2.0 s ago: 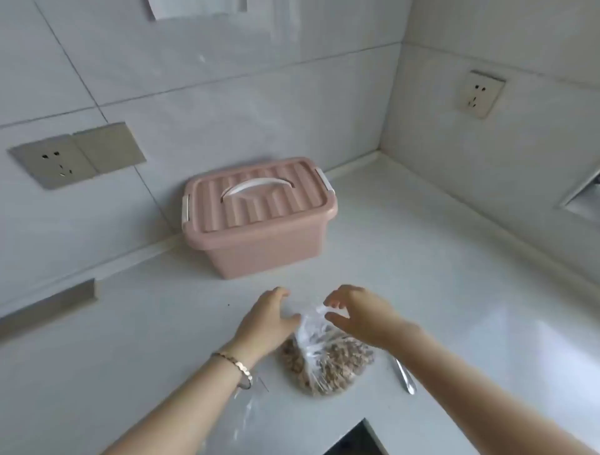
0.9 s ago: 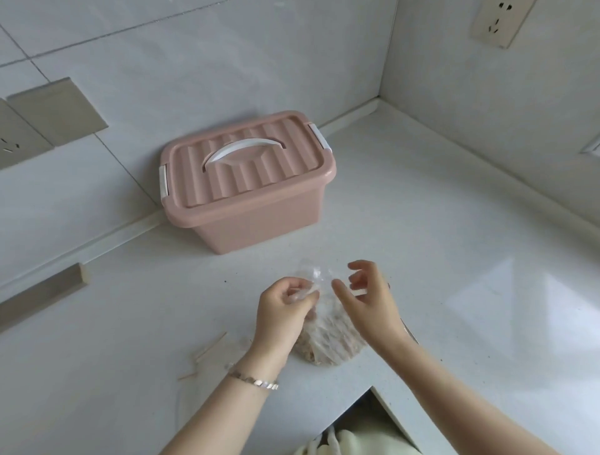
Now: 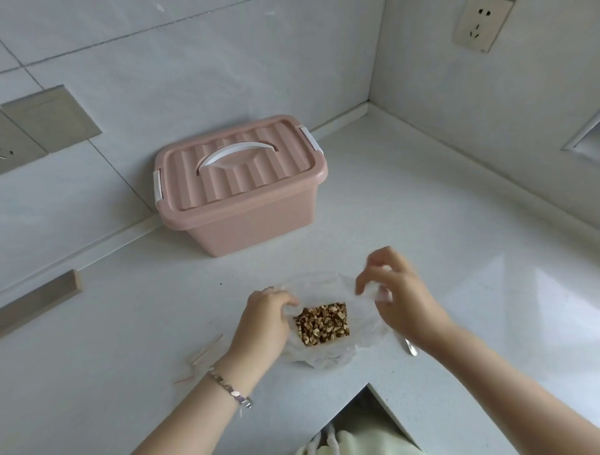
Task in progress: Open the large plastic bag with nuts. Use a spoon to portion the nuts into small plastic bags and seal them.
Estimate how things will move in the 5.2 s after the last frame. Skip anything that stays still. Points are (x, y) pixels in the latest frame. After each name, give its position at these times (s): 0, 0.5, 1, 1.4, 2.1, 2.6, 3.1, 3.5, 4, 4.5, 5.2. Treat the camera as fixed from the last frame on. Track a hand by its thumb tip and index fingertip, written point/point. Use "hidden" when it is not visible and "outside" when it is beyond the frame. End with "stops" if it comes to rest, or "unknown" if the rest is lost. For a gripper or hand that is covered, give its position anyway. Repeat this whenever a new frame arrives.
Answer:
large clear plastic bag of nuts: (326, 322) (324, 327) (323, 303) (314, 296) (313, 316) (299, 323) stops
small clear zip bag with red strip: (216, 359) (216, 359) (216, 359) (216, 359) (216, 359) (221, 371) (244, 341) (268, 330) (296, 328) (295, 329) (302, 333)
small clear zip bag with red strip: hidden hidden hidden hidden hidden (236, 379) (232, 359) (247, 360) (227, 372) stops
left hand: (275, 303)/(301, 296) (314, 321)/(305, 305) (265, 318)/(294, 320) (292, 304)/(287, 280) (286, 336)/(286, 313) (230, 385)/(200, 373) (225, 359)/(218, 345) (243, 350)/(236, 342) (272, 337)/(266, 336) (296, 320)/(307, 326) (304, 333)/(311, 341)
right hand: (384, 291)/(355, 295) (318, 312)/(333, 304) (368, 293)/(344, 294) (330, 315)/(318, 311) (337, 343)/(320, 301) (315, 336)/(306, 327) (294, 349)/(283, 336) (274, 313)/(276, 305) (308, 314)/(305, 316) (298, 330)/(292, 321) (304, 331)/(299, 344)

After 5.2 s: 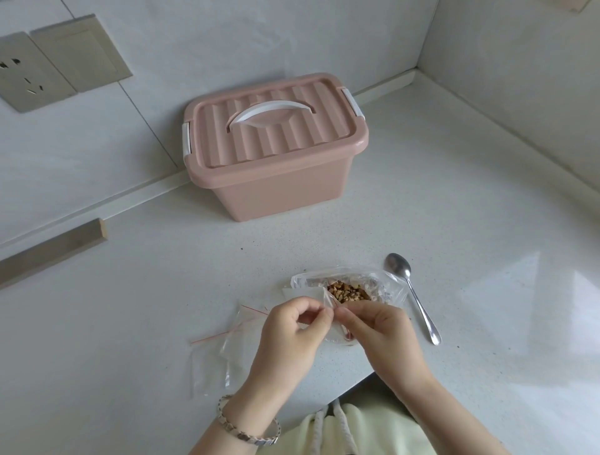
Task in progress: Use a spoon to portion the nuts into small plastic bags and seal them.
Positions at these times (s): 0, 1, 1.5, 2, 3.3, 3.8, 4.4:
metal spoon: (413, 296) (413, 296) (413, 296) (416, 298) (386, 299) (385, 315) (390, 282)
small clear zip bag with red strip: (330, 308) (338, 300) (346, 305) (304, 304) (303, 308) (300, 307) (320, 298)
left hand: (331, 308)/(340, 317) (366, 324)/(347, 267) (360, 313)/(348, 283) (308, 314)/(317, 282) (326, 314)/(316, 299) (321, 313)/(312, 290) (342, 303)/(326, 286)
right hand: (333, 306)/(328, 318) (344, 299)/(344, 304) (355, 290)/(356, 299) (429, 306)/(430, 313) (399, 284)/(399, 315) (412, 302)/(392, 316) (430, 248)/(403, 281)

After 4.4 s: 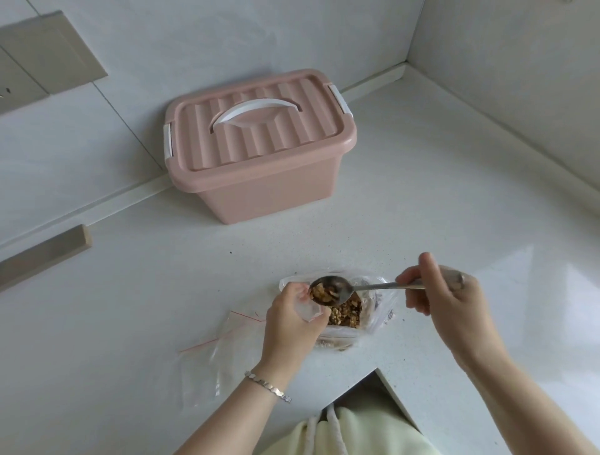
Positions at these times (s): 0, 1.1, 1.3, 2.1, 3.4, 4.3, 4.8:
metal spoon: (380, 286) (365, 312) (380, 314) (386, 297) (371, 317) (379, 328) (398, 300)
small clear zip bag with red strip: (308, 305) (276, 316) (284, 315) (319, 287) (288, 312) (286, 315) (310, 304)
left hand: (332, 308)/(315, 291) (306, 318)/(284, 307) (310, 316)/(293, 308) (346, 283)/(320, 272) (315, 311)/(300, 294) (315, 317)/(297, 295) (334, 306)/(316, 292)
right hand: (419, 252)/(393, 287) (387, 300)/(370, 312) (405, 301)/(385, 313) (437, 295)/(399, 302) (379, 315)/(374, 325) (400, 314)/(382, 329) (441, 288)/(413, 303)

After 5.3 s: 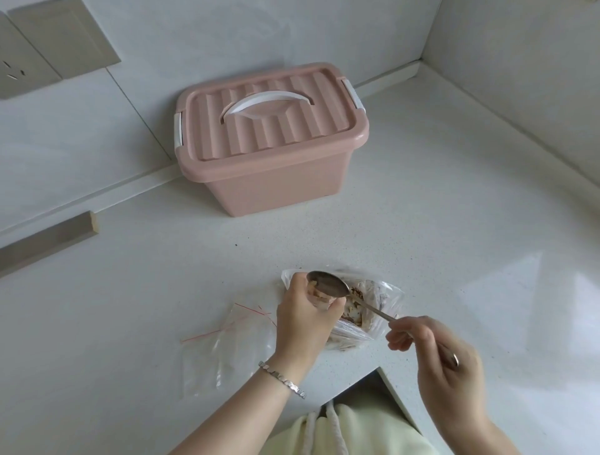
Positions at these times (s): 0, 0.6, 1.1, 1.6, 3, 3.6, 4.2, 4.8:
metal spoon: (378, 312) (385, 309) (387, 319) (402, 283) (381, 314) (372, 296) (351, 315) (395, 286)
small clear zip bag with red strip: (319, 296) (286, 298) (291, 300) (319, 305) (296, 309) (314, 312) (309, 323) (292, 317)
left hand: (345, 296)/(327, 283) (313, 297)/(293, 286) (318, 301)/(298, 291) (341, 310)/(324, 296) (319, 313)/(305, 301) (336, 315)/(317, 297) (330, 321)/(319, 299) (316, 320)/(302, 302)
right hand: (418, 316)/(390, 325) (399, 286)/(389, 309) (413, 299)/(393, 319) (447, 244)/(417, 278) (410, 300)/(388, 314) (402, 268)/(378, 294) (368, 300)/(360, 321) (419, 257)/(403, 289)

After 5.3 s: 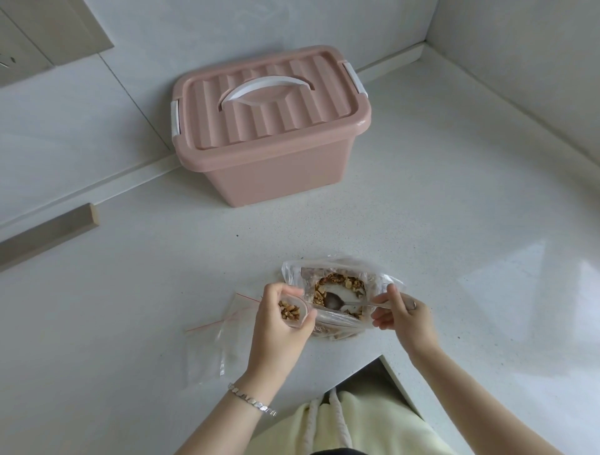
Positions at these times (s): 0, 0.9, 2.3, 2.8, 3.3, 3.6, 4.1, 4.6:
metal spoon: (366, 303) (365, 295) (383, 288) (370, 295) (390, 287) (397, 289) (391, 303) (393, 308)
small clear zip bag with red strip: (292, 310) (305, 302) (251, 250) (244, 264) stops
small clear zip bag with red strip: (239, 325) (239, 325) (239, 325) (241, 325) (270, 286) (317, 293) (335, 285) (333, 290)
left hand: (316, 313)/(302, 296) (330, 302)/(311, 283) (263, 261)/(238, 240) (232, 326)/(226, 318) (275, 282)/(276, 278) (311, 288)/(314, 275) (345, 276)/(354, 285) (337, 283)/(352, 287)
right hand: (389, 286)/(372, 303) (394, 280)/(374, 302) (412, 267)/(390, 289) (402, 271)/(383, 302) (385, 243)/(357, 265) (349, 277)/(349, 288) (334, 292)/(331, 290) (338, 299)/(329, 295)

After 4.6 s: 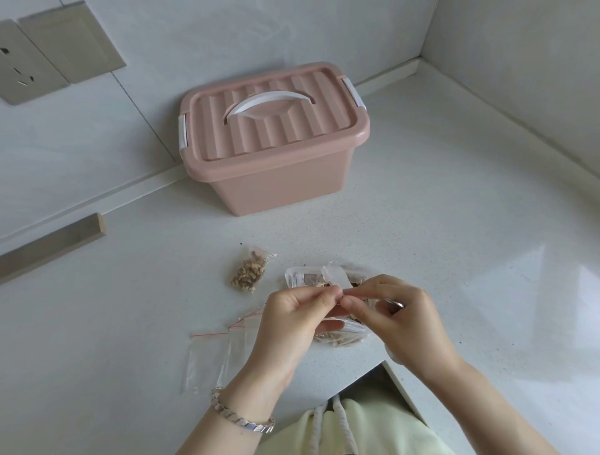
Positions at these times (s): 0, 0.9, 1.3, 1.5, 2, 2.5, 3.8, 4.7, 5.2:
metal spoon: (394, 310) (390, 307) (392, 340) (399, 337) (402, 338) (413, 312) (396, 301) (391, 288) (367, 320)
small clear zip bag with red strip: (338, 286) (339, 288) (342, 307) (339, 304) (342, 304) (306, 305) (300, 305) (301, 305) (289, 314)
left hand: (340, 287)/(354, 291) (351, 292)/(358, 295) (337, 307)/(352, 321) (326, 302)/(335, 317) (384, 340)/(345, 249) (337, 309)/(313, 287) (324, 311)/(309, 292) (322, 309)/(310, 291) (311, 315)/(297, 289)
right hand: (342, 302)/(333, 298) (340, 297)/(338, 302) (344, 309)/(346, 321) (350, 300)/(352, 311) (350, 299)/(358, 311) (403, 254)/(386, 295) (441, 287)/(411, 301) (419, 261)/(401, 288) (397, 305)/(378, 320)

